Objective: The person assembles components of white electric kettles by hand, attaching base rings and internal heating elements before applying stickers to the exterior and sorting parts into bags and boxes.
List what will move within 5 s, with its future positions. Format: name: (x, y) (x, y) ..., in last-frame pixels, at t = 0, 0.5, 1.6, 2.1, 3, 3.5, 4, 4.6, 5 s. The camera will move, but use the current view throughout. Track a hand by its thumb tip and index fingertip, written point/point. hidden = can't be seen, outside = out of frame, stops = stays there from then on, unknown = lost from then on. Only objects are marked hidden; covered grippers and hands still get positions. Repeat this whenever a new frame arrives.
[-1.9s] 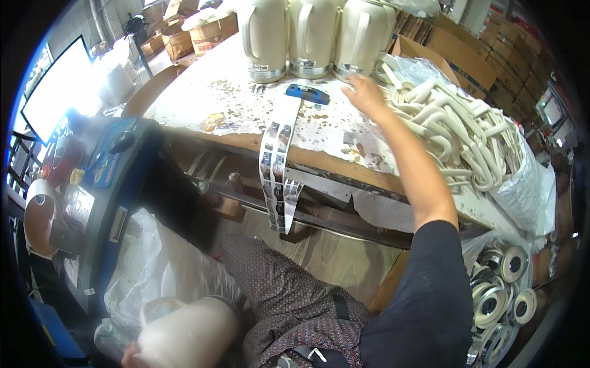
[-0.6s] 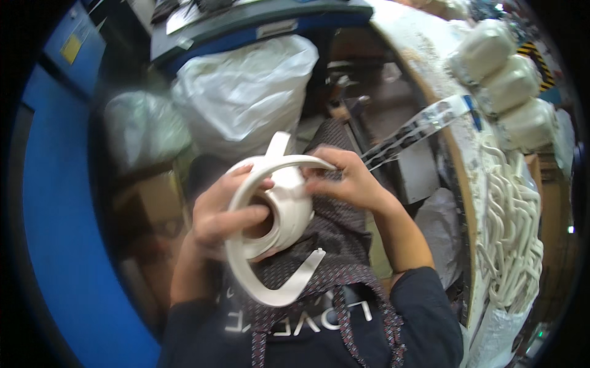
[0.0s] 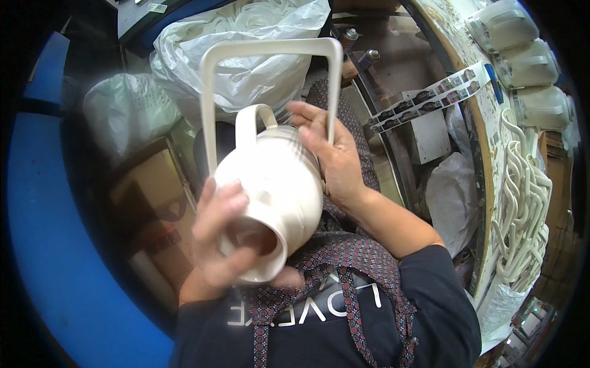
white kettle body: (269, 198) (311, 172) (448, 57) hidden hidden (488, 17) stops
white kettle body: hidden hidden hidden (161, 289) (207, 159) (268, 150) (276, 133) (266, 127) (278, 139)
white U-shaped carry handle: (272, 46) (246, 72) hidden hidden hidden hidden hidden hidden hidden
dark label sticker: hidden hidden hidden hidden hidden hidden (464, 78) (355, 172) (302, 212)
left hand: (290, 291)/(260, 249) (235, 137)/(232, 104) (265, 157)/(273, 131) (167, 252)/(155, 247) (301, 255)/(279, 242) (210, 51)/(233, 51) (226, 38)/(243, 42) (209, 113)/(196, 109) (289, 213)/(281, 219)
right hand: (306, 127)/(306, 139) (347, 98)/(335, 68) (469, 66)/(469, 64) unknown

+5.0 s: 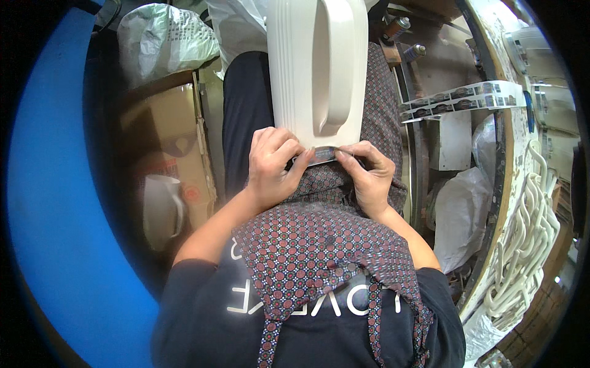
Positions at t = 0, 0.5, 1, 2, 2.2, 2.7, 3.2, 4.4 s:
white kettle body: (318, 74) (317, 71) (317, 72) (311, 115) (313, 114) (313, 38) (324, 75) (326, 101)
white plastic sprue piece: hidden hidden hidden hidden (294, 59) (396, 30) hidden hidden
left hand: (307, 152)/(297, 156) (314, 142)/(302, 146) (315, 145)/(299, 144) (295, 48)/outside (276, 80)/outside (338, 68)/outside (332, 79)/(312, 39) (340, 143)/(317, 104)
right hand: (338, 157)/(341, 152) (341, 148)/(345, 148) (337, 150)/(346, 147) (276, 67)/(319, 27) (295, 84)/(328, 59) (331, 9)/outside unknown

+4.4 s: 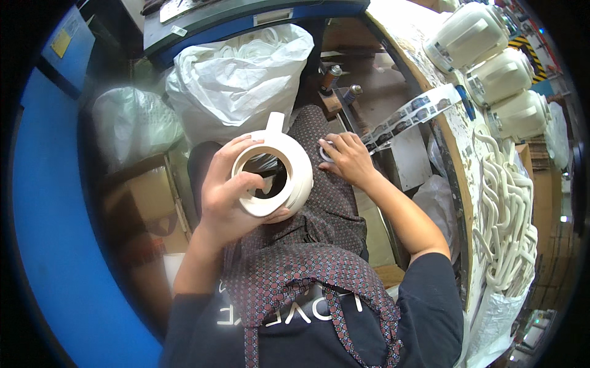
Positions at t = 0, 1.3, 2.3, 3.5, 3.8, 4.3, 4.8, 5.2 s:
white kettle body: (273, 175) (293, 176) outside outside stops
white kettle body: hidden hidden outside (104, 73) (258, 122) (316, 152) (291, 148) (266, 150)
small white sealing ring: (326, 151) (309, 186) hidden hidden hidden hidden hidden hidden
left hand: (287, 208)/(262, 185) (330, 209)/(315, 138) outside (155, 136)/(147, 122) (193, 127)/(191, 109) (200, 81)/(203, 70) (195, 75)/(211, 67) (181, 105)/(194, 101)
right hand: (323, 167)/(323, 142) (332, 199)/(318, 195) (359, 6)/outside (228, 9)/outside (325, 120)/(324, 100) (360, 161)/(359, 147) (430, 315)/(432, 319) (466, 267)/(470, 268)

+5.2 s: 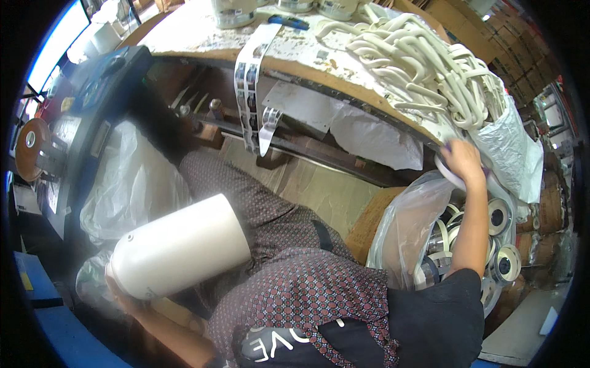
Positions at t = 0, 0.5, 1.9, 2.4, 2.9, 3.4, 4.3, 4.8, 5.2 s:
white kettle body: (180, 247) (160, 325) (166, 293) (161, 275) (153, 280) (155, 278) (162, 295) (151, 264) (186, 261)
white U-shaped carry handle: (332, 30) (332, 30) (332, 30) (332, 30) (332, 30) (332, 30) (332, 30) (351, 20) (121, 248)
chrome and white kettle base ring: (449, 167) (232, 204) (206, 231) (190, 202) (166, 231) (176, 218) hidden hidden hidden
left hand: (107, 277)/(112, 262) outside (142, 351)/(131, 327) (139, 335)/(134, 312) (136, 334)/(133, 313) (137, 332)/(134, 310) outside (166, 295)/(111, 270) (199, 268)/(161, 256)
right hand: (439, 153)/(445, 148) (247, 171)/(243, 157) (177, 163)/(139, 160) (242, 165)/(181, 166) (201, 230)/(154, 161) (194, 157)/(156, 124) (188, 171)/(189, 183) (356, 33)/(351, 21) (249, 275)/(216, 272)

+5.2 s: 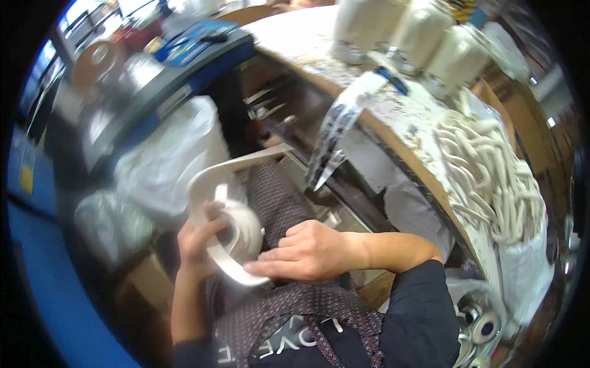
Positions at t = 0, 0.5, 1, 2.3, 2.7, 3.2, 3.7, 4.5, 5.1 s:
white kettle body: (232, 235) (193, 261) (192, 259) (229, 263) (178, 289) (414, 63) (451, 67) stops
white U-shaped carry handle: (196, 198) (191, 150) (175, 167) (138, 226) (122, 258) (481, 89) (471, 79) (477, 72) hidden
chrome and white kettle base ring: hidden hidden (215, 222) hidden hidden (366, 104) (429, 92) stops
dark label sticker: hidden hidden hidden hidden hidden hidden hidden (370, 97) (293, 182)
strip of label stickers: (339, 121) (339, 121) (339, 121) (339, 121) (339, 121) (339, 121) (339, 121) (348, 115) (302, 156)
left hand: (237, 246)/(215, 221) (208, 284)/(184, 282) (221, 289)/(179, 281) (190, 234)/(195, 227) (140, 233)/(148, 222) (235, 256)/(238, 250) (228, 242)/(230, 237) (230, 241)/(233, 233) (172, 287)/(158, 282)
right hand: (283, 268)/(262, 254) (244, 177)/(243, 198) (224, 196)/(220, 194) (236, 289)/(215, 254) (211, 265)/(201, 231) (459, 81)/(454, 77) (451, 72)/(458, 77) (371, 96)/(374, 93) (308, 182)/(299, 178)

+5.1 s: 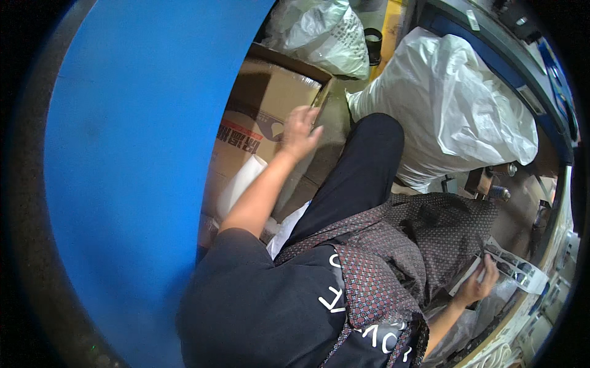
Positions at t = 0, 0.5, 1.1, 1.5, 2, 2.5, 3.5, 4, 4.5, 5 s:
white kettle body: (242, 187) (298, 137) (474, 180) (466, 191) (462, 198) (459, 196) (461, 199) (459, 198) (494, 193) outside
dark label sticker: (482, 250) (447, 194) (449, 225) (421, 249) (414, 246) (418, 245) (417, 240) (419, 240) (406, 226) hidden
left hand: (316, 134)/(313, 116) (311, 145)/(284, 133) (396, 211)/(436, 200) (399, 257)/(404, 220) (402, 249)/(404, 219) (401, 251)/(405, 222) (411, 226)/(403, 227) (410, 228)/(405, 229) (414, 213)/(418, 144) (487, 272)/(550, 145)
right hand: (483, 264)/(487, 258) (466, 208)/(462, 193) (439, 246)/(459, 239) (433, 260)/(438, 254) (415, 258)/(418, 258) (417, 255)/(420, 255) (424, 248)/(428, 253) (427, 246)/(430, 254) (425, 192)/(473, 183) (482, 241)/(517, 206)

